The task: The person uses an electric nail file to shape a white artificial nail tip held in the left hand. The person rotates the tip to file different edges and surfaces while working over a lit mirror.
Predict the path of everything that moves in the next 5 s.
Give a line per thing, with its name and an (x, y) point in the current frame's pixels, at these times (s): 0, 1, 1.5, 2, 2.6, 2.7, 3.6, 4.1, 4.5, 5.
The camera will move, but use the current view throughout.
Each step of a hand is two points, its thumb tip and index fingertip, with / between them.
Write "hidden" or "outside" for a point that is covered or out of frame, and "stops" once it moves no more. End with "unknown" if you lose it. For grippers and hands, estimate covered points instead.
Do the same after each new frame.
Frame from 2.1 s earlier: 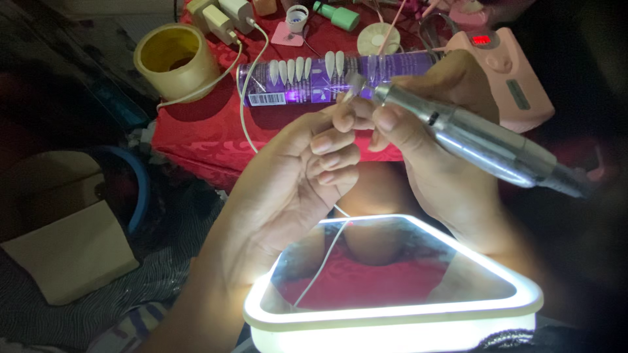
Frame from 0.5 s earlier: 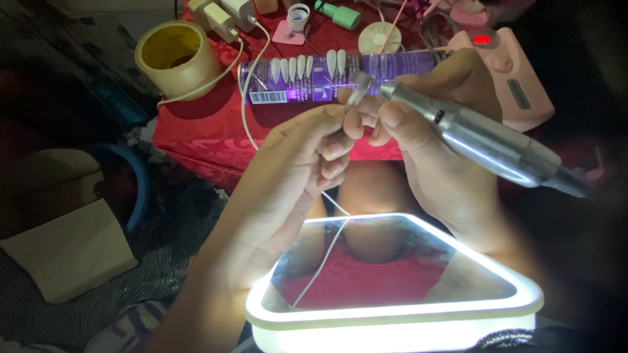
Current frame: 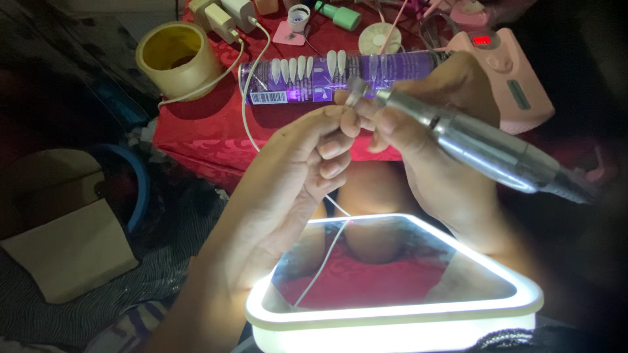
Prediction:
silver electric nail file: (475, 141) (462, 156) (475, 112) (471, 117) (477, 93) (473, 92) (467, 100) (465, 105) (463, 101) (456, 98)
white artificial nail tip: (352, 99) (346, 103) (363, 112) (351, 112) (348, 118) (350, 117) (349, 118) (345, 120) (344, 132) (343, 143)
left hand: (344, 117)/(345, 142) (337, 119)/(332, 132) (355, 125)/(369, 152) (340, 112)/(347, 123) (332, 102)/(351, 118) (335, 103)/(353, 117) (331, 106)/(352, 118) (333, 101)/(350, 116) (330, 110)/(350, 125) (335, 120)/(352, 139)
right hand: (383, 123)/(408, 109) (377, 129)/(409, 98) (383, 99)/(398, 67) (377, 117)/(398, 77) (440, 74)/(427, 95) (435, 72)/(427, 102) (430, 92)/(423, 119) (423, 94)/(415, 120) (416, 100)/(403, 118) (411, 114)/(410, 131)

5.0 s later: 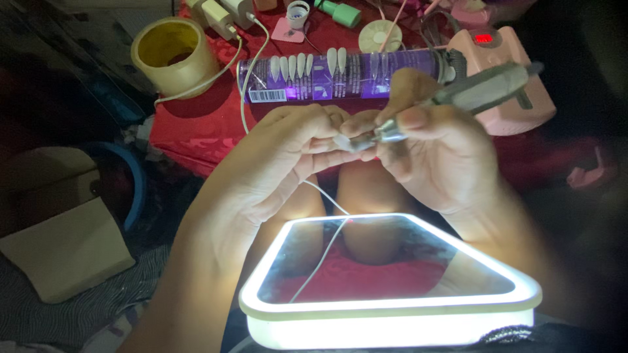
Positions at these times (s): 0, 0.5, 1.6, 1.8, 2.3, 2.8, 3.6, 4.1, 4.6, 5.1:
white artificial nail tip: (342, 142) (345, 140) (359, 101) (361, 110) (364, 117) (364, 118) (365, 114) (361, 115) (348, 106) (347, 106)
left hand: (336, 119)/(352, 138) (336, 120)/(349, 134) (338, 98)/(355, 119) (336, 107)/(358, 120) (341, 110)/(356, 133) (340, 110)/(363, 109) (343, 108)/(367, 109) (339, 104)/(363, 114) (332, 93)/(349, 116) (327, 97)/(333, 128)
right hand: (410, 113)/(409, 131) (401, 112)/(403, 124) (433, 78)/(428, 100) (431, 83)/(419, 105) (422, 88)/(413, 116) (428, 84)/(412, 112) (423, 82)/(415, 111) (429, 88)/(417, 115) (422, 84)/(415, 107) (417, 91)/(411, 108)

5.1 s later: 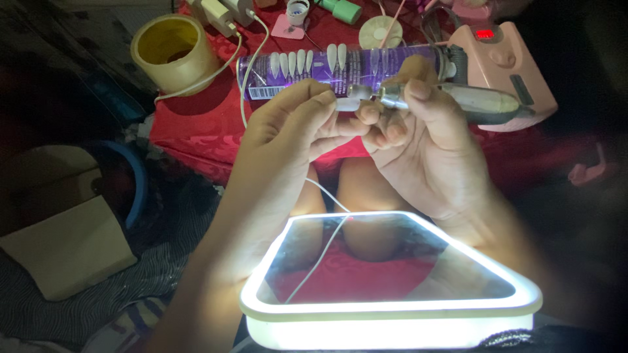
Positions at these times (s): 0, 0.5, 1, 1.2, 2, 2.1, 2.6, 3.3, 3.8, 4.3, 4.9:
silver electric nail file: (457, 100) (457, 100) (467, 95) (471, 93) (472, 93) (471, 91) (467, 96) (457, 96) stops
white artificial nail tip: (347, 104) (345, 102) (353, 91) (343, 89) (348, 100) (350, 102) (351, 110) (351, 119) stops
left hand: (327, 95)/(333, 126) (327, 93)/(341, 118) (334, 96)/(362, 103) (327, 96)/(351, 97) (337, 107)/(365, 126) (336, 110)/(365, 125) (333, 114)/(358, 128) (332, 114)/(360, 126) (333, 112)/(360, 121) (330, 115)/(360, 124) (330, 110)/(354, 120)
right hand: (419, 88)/(413, 106) (418, 89)/(414, 110) (435, 76)/(430, 94) (438, 71)/(434, 88) (434, 74)/(431, 93) (433, 78)/(430, 105) (424, 87)/(420, 117) (420, 85)/(414, 121) (423, 94)/(414, 129) (419, 91)/(413, 124) (423, 88)/(416, 127)

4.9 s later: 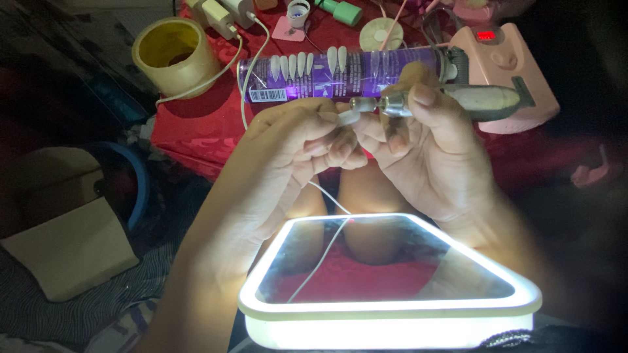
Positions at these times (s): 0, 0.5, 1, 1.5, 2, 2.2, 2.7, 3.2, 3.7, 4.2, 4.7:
left hand: (328, 112)/(353, 122) (331, 107)/(358, 117) (332, 106)/(347, 132) (331, 111)/(356, 121) (332, 108)/(363, 119) (331, 107)/(361, 119) (332, 105)/(355, 126) (331, 114)/(359, 128) (345, 125)/(370, 134) (342, 124)/(364, 137) (336, 121)/(354, 148)
right hand: (420, 89)/(414, 129) (417, 88)/(411, 129) (431, 87)/(414, 133) (422, 83)/(410, 137) (425, 87)/(410, 122) (422, 90)/(407, 128) (424, 87)/(408, 128) (418, 91)/(407, 123) (426, 88)/(413, 148) (423, 88)/(412, 129) (421, 93)/(418, 136)

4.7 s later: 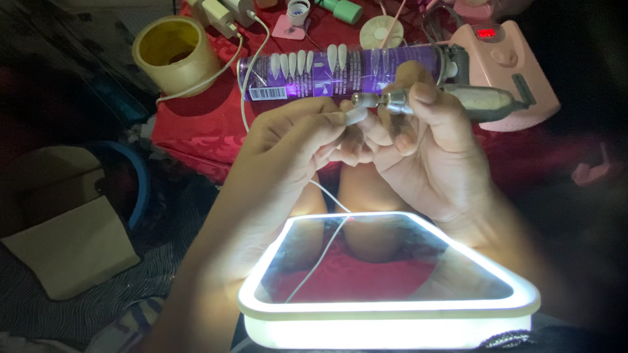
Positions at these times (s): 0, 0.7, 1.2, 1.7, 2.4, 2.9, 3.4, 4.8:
silver electric nail file: (455, 100) (454, 99) (453, 100) (454, 98) (463, 94) (462, 98) (481, 85) (463, 87)
white artificial nail tip: (355, 116) (352, 109) (349, 109) (349, 96) (348, 94) (351, 102) (351, 96) (344, 111)
left hand: (336, 120)/(354, 147) (330, 106)/(345, 141) (332, 112)/(335, 150) (334, 102)/(347, 146) (333, 100)/(353, 141) (346, 112)/(364, 127) (340, 110)/(361, 130) (329, 113)/(327, 141)
right hand: (421, 91)/(419, 135) (419, 91)/(411, 139) (416, 92)/(401, 132) (426, 82)/(400, 132) (429, 76)/(393, 93) (372, 104)/(381, 68) (428, 62)/(406, 66) (424, 74)/(416, 104)

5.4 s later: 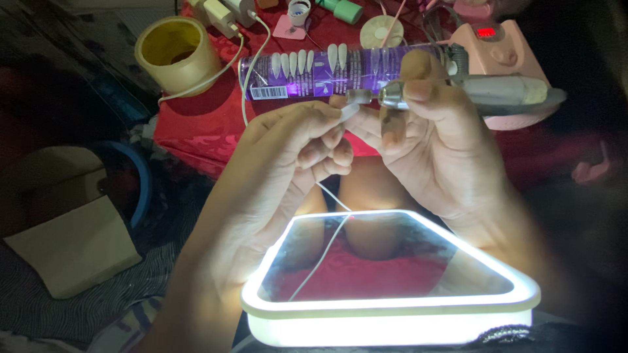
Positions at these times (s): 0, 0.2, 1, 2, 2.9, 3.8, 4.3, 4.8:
left hand: (330, 115)/(328, 142) (337, 111)/(326, 143) (331, 116)/(331, 141) (333, 112)/(333, 139) (331, 112)/(335, 139) (329, 119)/(325, 148) (342, 110)/(343, 139) (341, 108)/(325, 150)

